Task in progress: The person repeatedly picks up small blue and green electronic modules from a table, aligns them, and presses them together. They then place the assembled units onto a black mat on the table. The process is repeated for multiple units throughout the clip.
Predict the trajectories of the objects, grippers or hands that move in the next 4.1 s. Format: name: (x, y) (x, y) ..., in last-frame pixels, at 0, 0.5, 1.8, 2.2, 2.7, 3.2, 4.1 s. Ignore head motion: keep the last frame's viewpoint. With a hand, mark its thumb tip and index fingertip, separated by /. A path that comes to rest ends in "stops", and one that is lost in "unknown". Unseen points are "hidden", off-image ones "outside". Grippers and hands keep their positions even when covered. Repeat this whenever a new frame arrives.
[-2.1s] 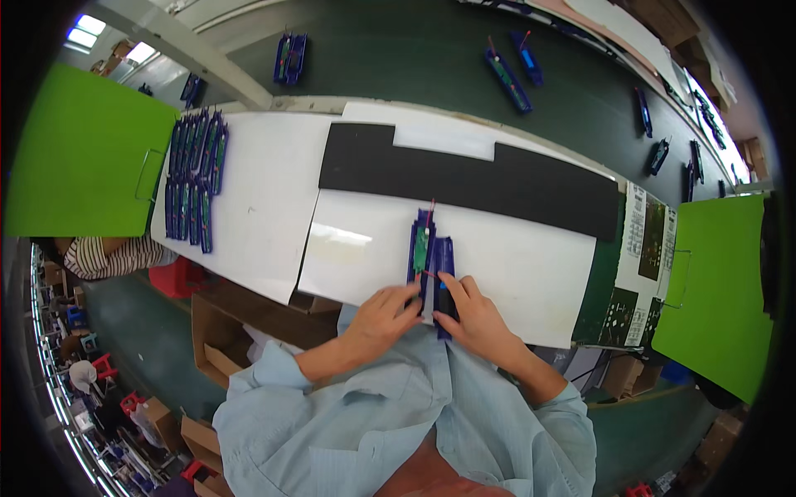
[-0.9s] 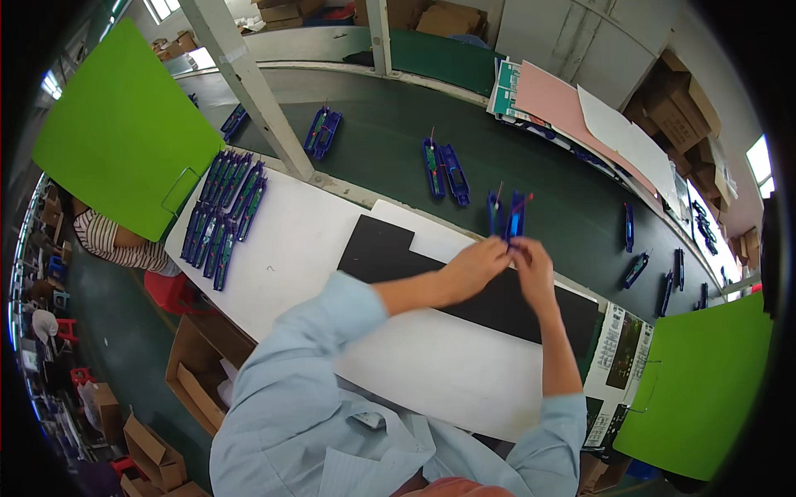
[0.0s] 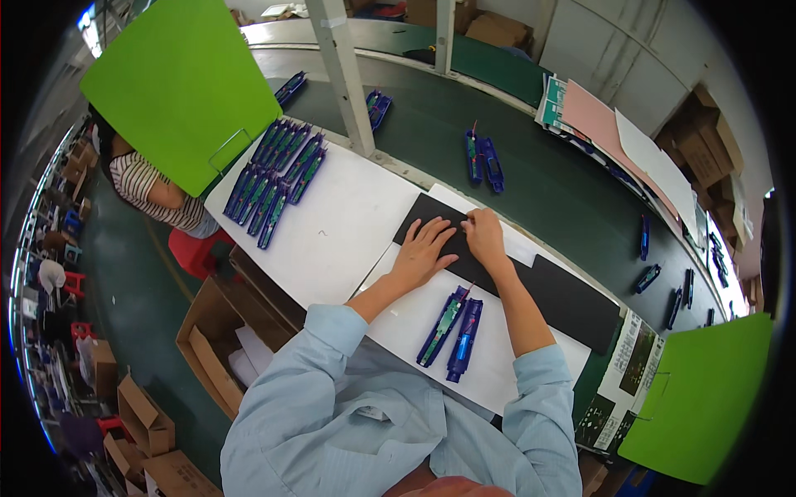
small black foam pad: hidden (482, 265) (470, 353) (466, 360) (466, 360) (466, 360) hidden
left hand: (453, 258)/(453, 228) (449, 284)/(454, 259) (447, 388)/(463, 378) (455, 359)/(470, 348) (456, 331)/(459, 326) (438, 346)/(441, 336) (432, 380)/(439, 360)
right hand: (463, 223)/(469, 218) (484, 259)/(488, 255) (470, 348)/(477, 342) (468, 330)/(469, 327) (465, 333)/(465, 327) (462, 339)/(465, 334) (449, 340)/(450, 335)

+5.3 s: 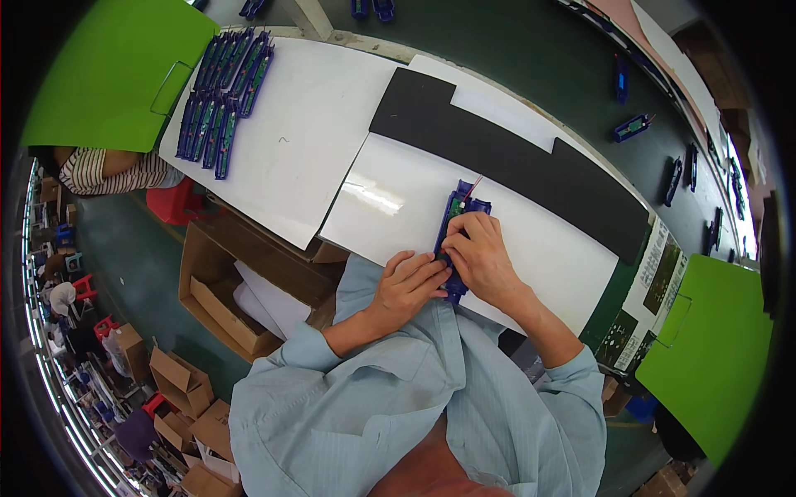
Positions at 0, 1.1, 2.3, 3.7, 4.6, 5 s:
blue casing half with green circuit board: (451, 220) (553, 38) outside stops
blue casing half with battery: (465, 255) (511, 23) stops
blue casing half with green circuit board: (631, 127) (631, 127) (558, 162) (471, 248) stops
blue casing half with battery: (621, 78) (621, 78) (510, 248) (484, 241) stops
small black foam pad: hidden hidden hidden (474, 103) (492, 267) (489, 264)
left hand: (442, 293)/(446, 271) (522, 90)/(537, 78) (501, 213)/(506, 206) (461, 138)/(464, 112) (456, 303)/(475, 289) (456, 303)/(474, 288)
right hand: (452, 252)/(450, 246) (578, 82)/(593, 67) (488, 301)/(501, 282) (469, 97)/(477, 94) (492, 252)/(494, 249) (488, 253)/(492, 249)

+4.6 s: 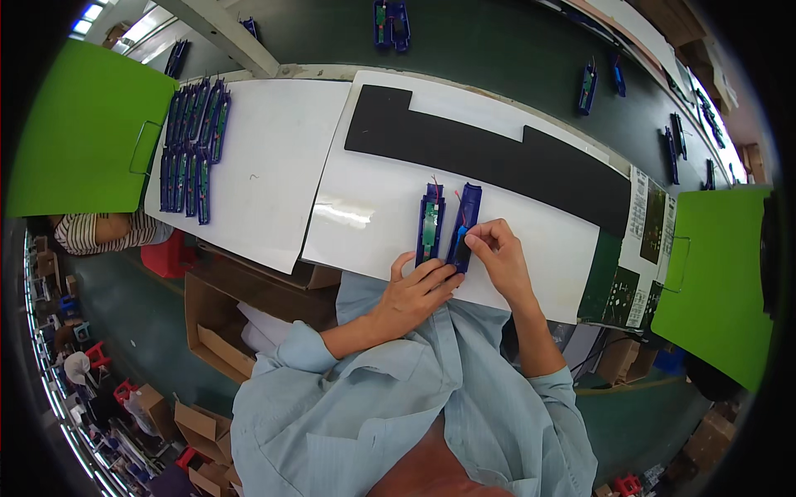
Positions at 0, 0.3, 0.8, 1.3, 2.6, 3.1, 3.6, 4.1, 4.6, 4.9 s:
blue casing half with green circuit board: (429, 227) (429, 227) (429, 227) (429, 227) (423, 231) (422, 227) (425, 223) (435, 188) (438, 20) (407, 22)
blue casing half with battery: (464, 227) (463, 229) (461, 230) (463, 241) (450, 263) (451, 258) (452, 261) (461, 227) (428, 36) (428, 36)
blue casing half with green circuit board: (587, 88) (587, 88) (587, 88) (587, 88) (587, 88) (587, 88) (587, 88) (587, 88) (587, 88) (521, 22)
blue casing half with battery: (618, 76) (618, 76) (618, 76) (618, 76) (618, 76) (618, 76) (618, 76) (618, 76) (618, 76) (559, 32)
left hand: (445, 297)/(459, 278) (444, 296)/(458, 278) (442, 286)/(455, 273) (447, 215)/(448, 210) (427, 300)/(430, 278) (427, 299)/(430, 278) (427, 298)/(429, 275) (422, 261)/(427, 249) (460, 61)/(467, 47) (494, 79)/(499, 74)
right hand: (467, 239)/(469, 236) (464, 241)/(467, 237) (460, 212)/(468, 208) (457, 220)/(462, 213) (432, 250)/(434, 245) (432, 249)/(434, 247) (436, 253)/(432, 241) (456, 233)/(456, 184) (517, 38)/(529, 24) (539, 62)/(545, 50)

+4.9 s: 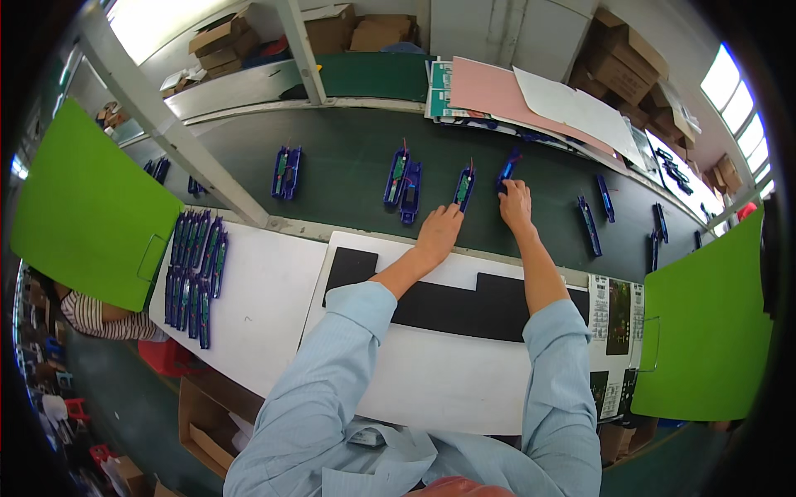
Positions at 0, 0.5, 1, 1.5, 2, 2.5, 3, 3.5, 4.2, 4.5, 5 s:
blue casing half with green circuit board: (463, 190) (417, 312) (403, 366) stops
blue casing half with battery: (506, 174) (477, 201) (460, 280) (430, 383) (430, 383) (430, 383) (433, 377) (433, 376) (432, 378) (425, 386) (426, 386)
small black foam pad: hidden hidden hidden hidden (365, 266) (372, 273) (423, 400) (419, 405) stops
left hand: (454, 227)/(458, 221) (411, 363)/(415, 355) (396, 418)/(398, 410) (372, 297)/(370, 279) (373, 288)/(369, 269) (371, 286)/(368, 268) (421, 435)/(429, 420) (418, 430)/(429, 419) (419, 426)/(429, 415) (411, 373)/(419, 363) (414, 381)/(410, 376)
right hand: (497, 195)/(502, 182) (469, 236)/(481, 210) (454, 325)/(456, 307) (423, 331)/(421, 319) (379, 258)/(379, 244) (388, 258)/(395, 244) (441, 383)/(444, 370) (432, 388)/(436, 378) (431, 367)/(435, 362) (426, 374)/(428, 370) (423, 373)/(424, 369)

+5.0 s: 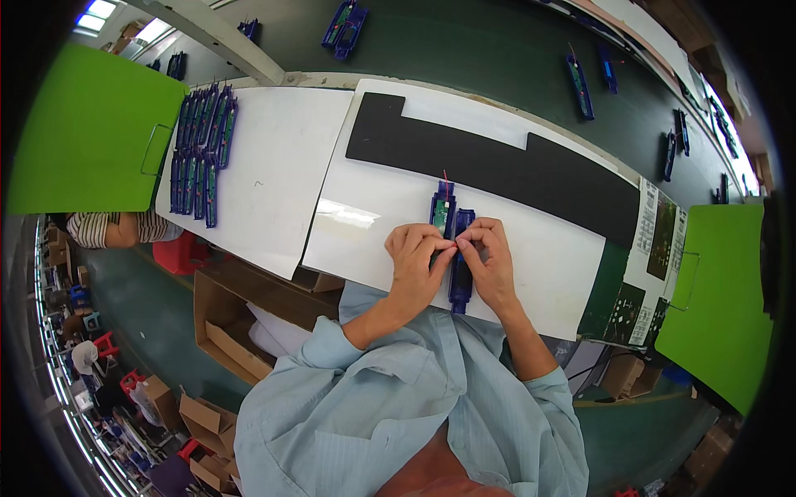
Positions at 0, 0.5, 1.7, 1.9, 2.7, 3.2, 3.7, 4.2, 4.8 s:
blue casing half with green circuit board: (442, 219) (434, 233) (431, 234) (429, 233) (433, 224) (457, 37) (366, 24) stops
blue casing half with battery: (461, 261) (455, 254) (448, 251) (446, 249) (456, 245) (481, 52) (382, 32) stops
blue casing half with green circuit board: (580, 86) (580, 86) (580, 86) (580, 86) (580, 86) (580, 86) (506, 41) (472, 177) (443, 224)
blue casing half with battery: (608, 71) (608, 71) (608, 71) (608, 71) (608, 71) (608, 71) (549, 31) (498, 187) (467, 235)
small black foam pad: (460, 285) hidden hidden hidden (458, 266) hidden hidden hidden hidden
left hand: (450, 252)/(446, 244) (432, 260)/(433, 248) (436, 298)/(436, 273) (436, 297)/(435, 273) (434, 297)/(432, 285) (443, 110)/(449, 92) (513, 95)/(517, 85) (451, 244)/(457, 234) (400, 135)/(391, 111)
right hand: (460, 243)/(462, 238) (444, 246)/(442, 239) (443, 247)/(445, 245) (443, 250)/(443, 249) (455, 286)/(475, 234) (469, 94)/(472, 72) (546, 67)/(554, 52) (484, 242)/(494, 225) (415, 104)/(416, 95)

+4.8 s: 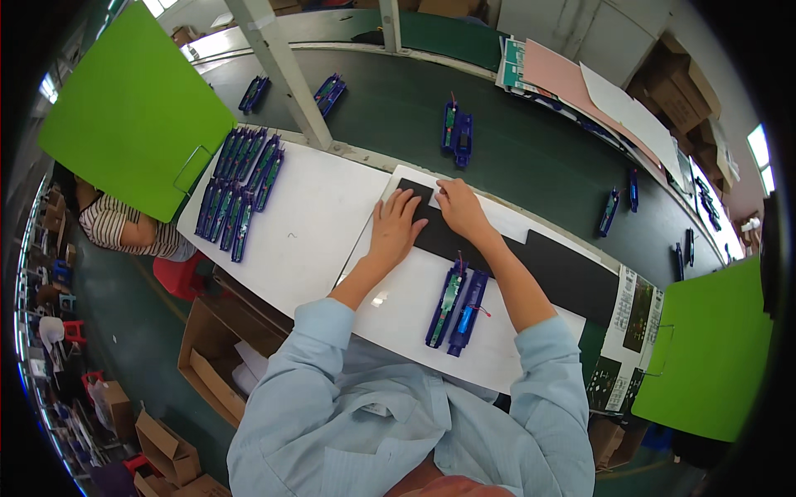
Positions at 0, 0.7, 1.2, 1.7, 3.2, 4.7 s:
small black foam pad: (439, 194) (446, 204) (465, 332) (460, 331) (459, 331) hidden
left hand: (421, 223)/(417, 201) (415, 223)/(413, 201) (444, 365)/(456, 351) (443, 360)/(457, 351) (449, 308)/(457, 299) (435, 361)/(443, 342)
right hand: (437, 198)/(438, 190) (456, 204)/(460, 198) (472, 326)/(474, 322) (466, 322)/(470, 317) (467, 308)/(470, 302) (451, 319)/(454, 316)

